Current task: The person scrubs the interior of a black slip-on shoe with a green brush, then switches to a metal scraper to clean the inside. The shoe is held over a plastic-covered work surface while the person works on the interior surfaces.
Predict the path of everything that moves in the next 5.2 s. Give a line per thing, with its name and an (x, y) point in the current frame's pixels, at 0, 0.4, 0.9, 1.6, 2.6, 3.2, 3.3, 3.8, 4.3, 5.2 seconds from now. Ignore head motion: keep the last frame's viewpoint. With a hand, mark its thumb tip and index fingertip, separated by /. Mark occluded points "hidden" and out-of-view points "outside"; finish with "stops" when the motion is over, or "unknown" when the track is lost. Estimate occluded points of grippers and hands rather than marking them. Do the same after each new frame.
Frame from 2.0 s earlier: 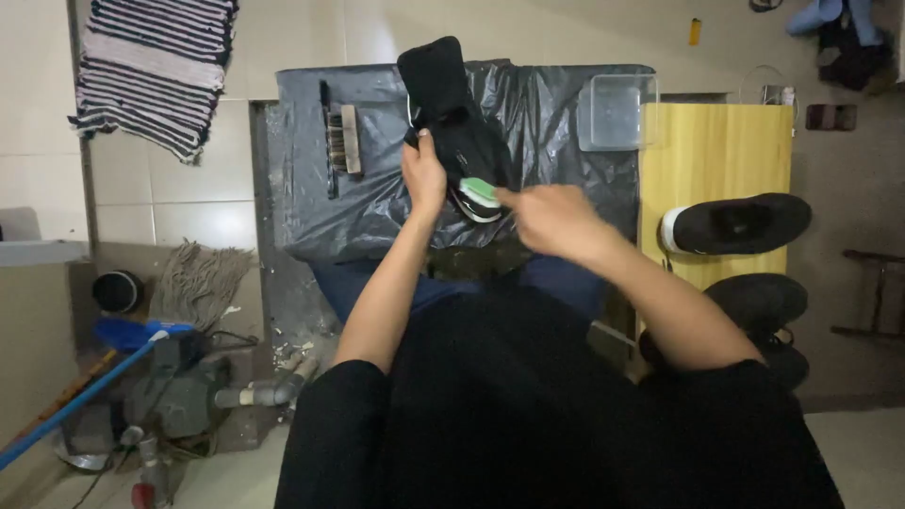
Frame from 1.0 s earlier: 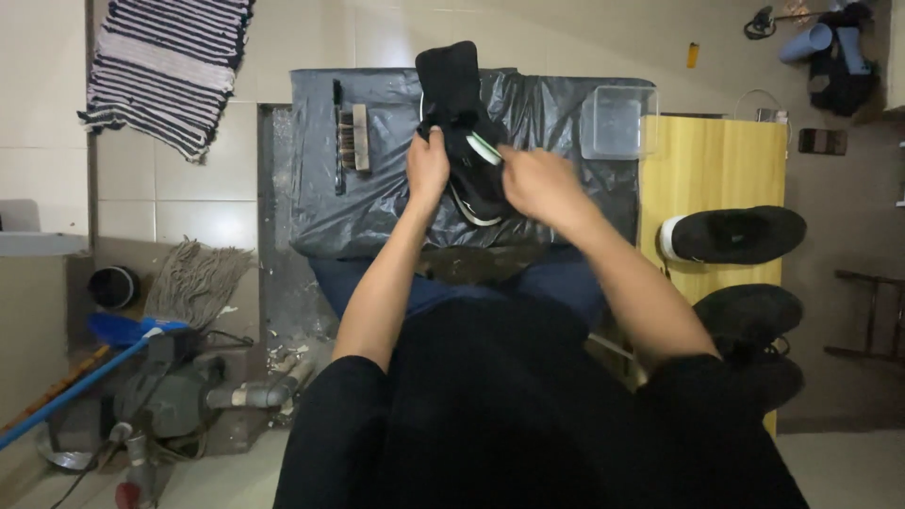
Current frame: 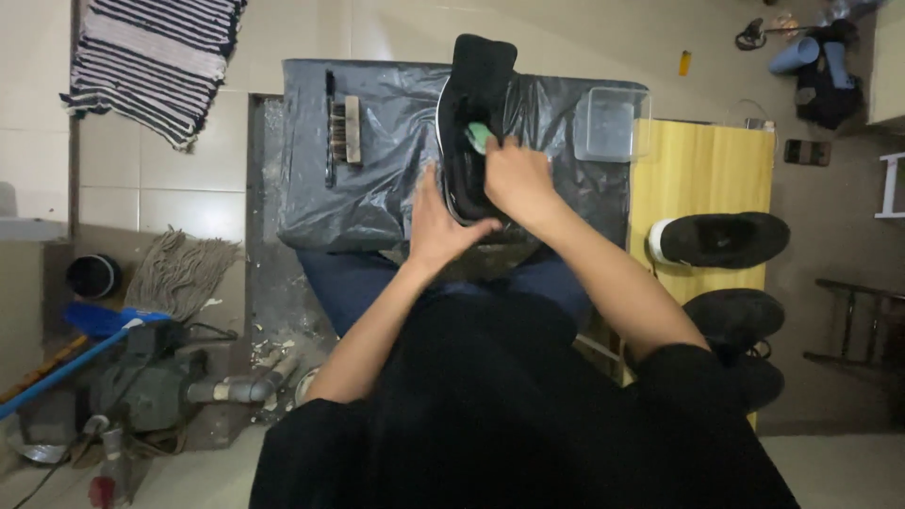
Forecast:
black shoe with white sole: (467, 127) (465, 112) (468, 114) (472, 116) (476, 115) stops
green scrub brush: (481, 139) (471, 133) (487, 131) (498, 160) (498, 174) (490, 141) (491, 159) (493, 127) (492, 132) (486, 135)
left hand: (497, 228)/(429, 163) (501, 220)/(447, 160) (503, 211)/(450, 147) stops
right hand: (494, 162)/(493, 142) (476, 158)/(480, 149) (497, 154)/(502, 150) (520, 182)/(529, 179) (525, 194)/(529, 183) (501, 174)/(502, 159) (509, 194)/(507, 177) (511, 146)/(516, 129) (507, 173)/(505, 170) (497, 171)/(488, 159)

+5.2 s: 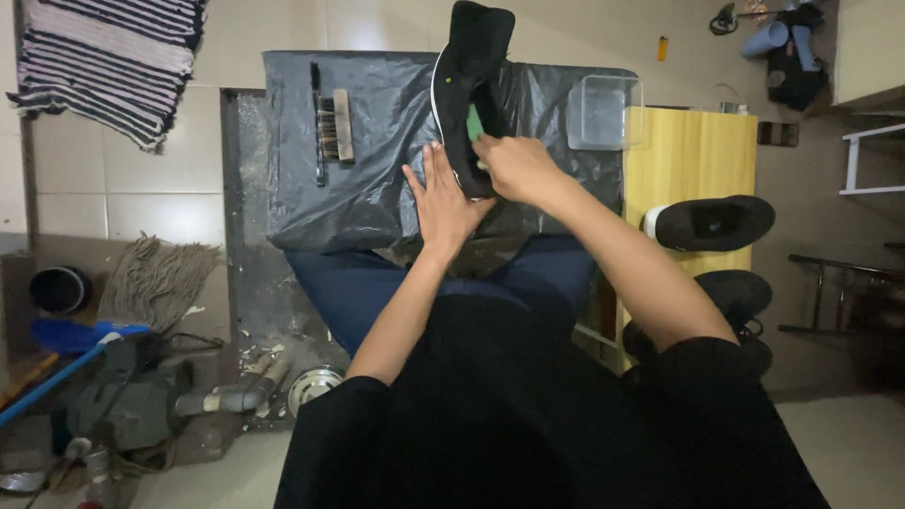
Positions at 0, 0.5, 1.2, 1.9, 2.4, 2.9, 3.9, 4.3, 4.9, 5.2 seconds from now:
black shoe with white sole: (465, 103) (463, 103) (466, 103) (477, 99) (487, 100) (494, 106) stops
green scrub brush: (475, 129) (482, 110) (485, 137) (515, 126) (533, 119) (500, 162) (488, 176) (530, 128) (484, 177) (492, 168)
left hand: (495, 201)/(440, 145) (494, 200)/(440, 146) (495, 199)/(438, 142) (477, 186)/(457, 130) (439, 166)/(464, 121) (441, 147)/(457, 117) stops
right hand: (489, 165)/(478, 153) (496, 143)/(484, 122) (505, 153)/(500, 150) (524, 122)/(508, 107) (523, 137)/(525, 122) (508, 195)/(505, 171) (502, 212)/(493, 188) (545, 152)/(534, 126) (499, 207)/(485, 188) (539, 153)/(532, 128)

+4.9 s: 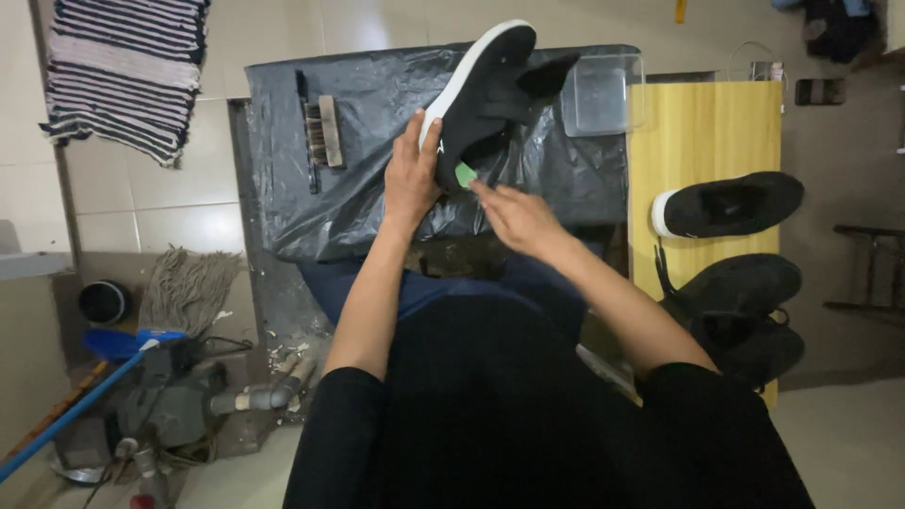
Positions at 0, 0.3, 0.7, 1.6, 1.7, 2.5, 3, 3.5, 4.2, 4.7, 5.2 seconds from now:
green scrub brush: (468, 177) (477, 166) (490, 151) (496, 148) (486, 152) (500, 137) (468, 168) (494, 132) (511, 120) (467, 177) (513, 146)
left hand: (435, 149)/(437, 122) (430, 152)/(436, 121) (431, 152)/(440, 124) (427, 166)/(444, 125) (427, 165)/(443, 125) (432, 157)/(433, 116) (431, 154)/(420, 113) (434, 167)/(422, 116) (431, 162)/(425, 116) (435, 164)/(429, 119) (435, 161)/(432, 120)
right hand: (486, 207)/(471, 187) (526, 146)/(517, 120) (498, 186)/(492, 160) (496, 174)/(493, 153) (493, 184)/(487, 161) (498, 165)/(496, 141) (488, 186)/(474, 171) (495, 162)/(493, 142) (510, 135)/(506, 116) (475, 210)/(466, 190) (515, 168)/(507, 152)

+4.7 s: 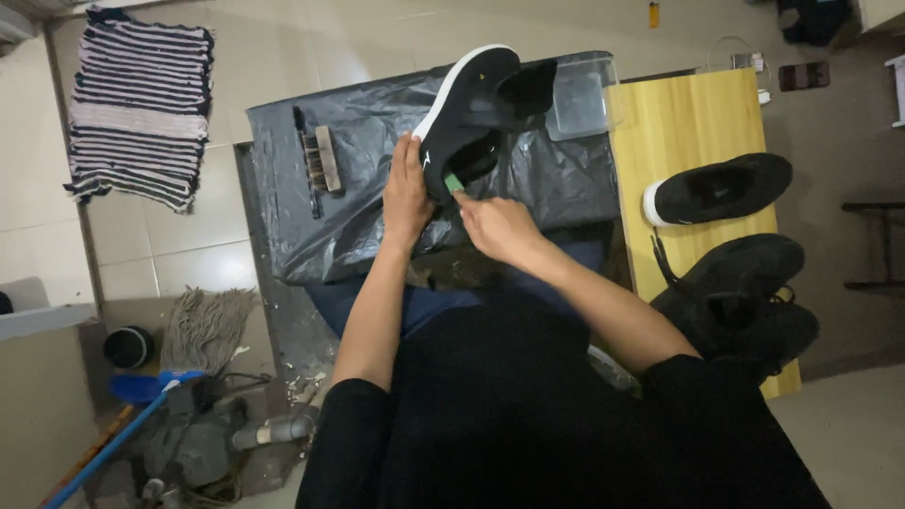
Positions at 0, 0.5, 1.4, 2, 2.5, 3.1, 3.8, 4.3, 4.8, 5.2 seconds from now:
black shoe with white sole: (465, 122) (467, 122) (452, 109) (453, 114) (453, 112) (454, 112) (455, 114) (466, 119) (460, 115) (457, 113)
green scrub brush: (455, 185) (498, 153) (601, 90) (595, 95) (478, 121) (476, 130) (474, 140) (456, 187) (463, 162) (473, 176)
right hand: (465, 215)/(456, 198) (502, 174)/(493, 160) (608, 110)/(605, 98) (601, 127)/(599, 110) (476, 144)/(474, 126) (483, 129)/(484, 121) (500, 158)/(492, 150) (466, 201)/(460, 196) (471, 189)/(465, 170) (500, 184)/(487, 176)

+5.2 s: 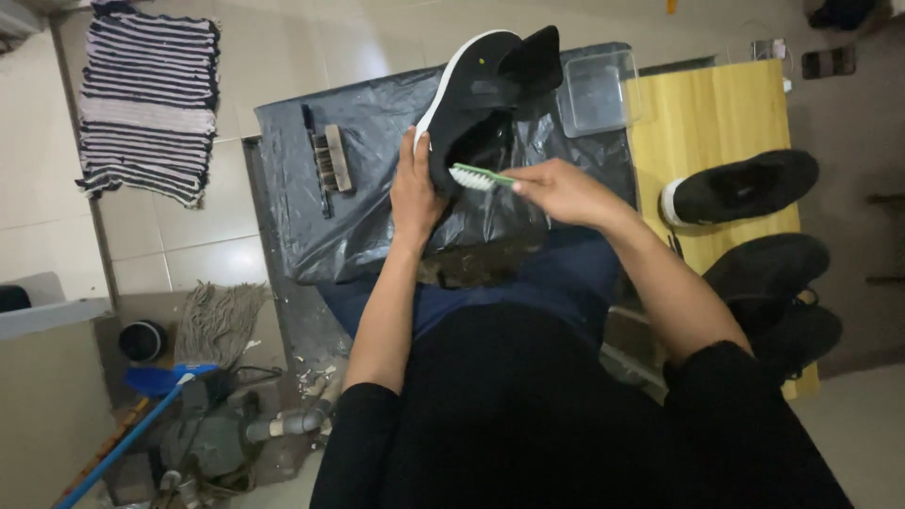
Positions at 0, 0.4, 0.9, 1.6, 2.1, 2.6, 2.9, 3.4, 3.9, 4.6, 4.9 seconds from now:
green scrub brush: (488, 177) (464, 169) (499, 160) (490, 175) (495, 154) (506, 137) (487, 160) (510, 131) (469, 183) (460, 172) (497, 136)
right hand: (516, 185)/(502, 176) (476, 196)/(464, 179) (529, 178)/(517, 171) (527, 184)/(507, 177) (512, 185)/(503, 166) (529, 167)/(517, 143) (496, 199)/(491, 167) (525, 150)/(515, 121) (487, 202)/(477, 187) (484, 206)/(469, 179) (512, 158)/(509, 147)

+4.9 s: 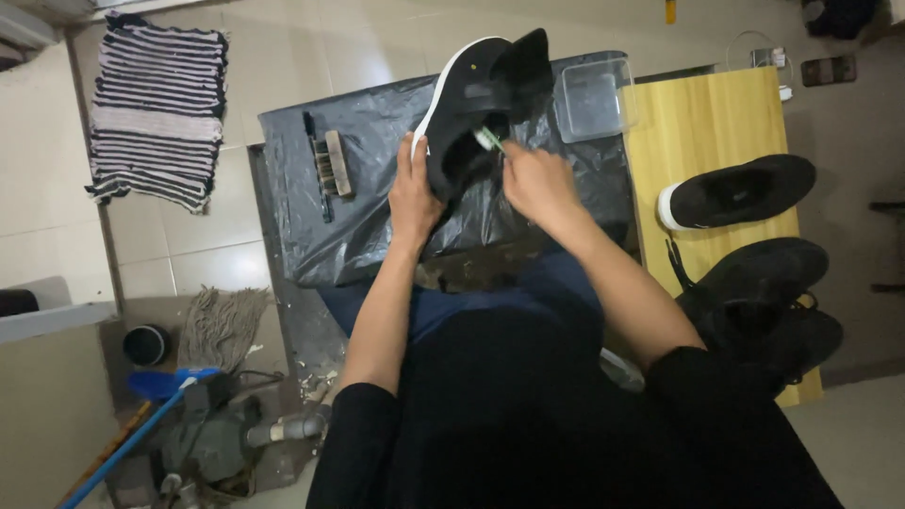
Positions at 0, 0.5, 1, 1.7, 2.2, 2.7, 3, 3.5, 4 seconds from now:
black shoe with white sole: (467, 116) (465, 108) (463, 108) (451, 94) (463, 109) (464, 110) (469, 105) (463, 103) (461, 115)
green scrub brush: (492, 141) (465, 148) (478, 137) (476, 156) (474, 170) (552, 153) (459, 140) (429, 149) (461, 58)
left hand: (435, 180)/(424, 134) (433, 181)/(424, 132) (445, 189)/(419, 131) (449, 185)/(422, 138) (446, 181)/(426, 135) (416, 183)/(423, 128) (445, 200)/(426, 136) (460, 189)/(420, 152) (463, 179)/(424, 151)
right hand: (507, 163)/(505, 152) (471, 173)/(463, 148) (492, 166)/(498, 152) (450, 106)/(455, 126) (484, 179)/(476, 175) (571, 184)/(565, 156) (490, 170)/(469, 149) (461, 163)/(436, 153) (489, 79)/(473, 62)

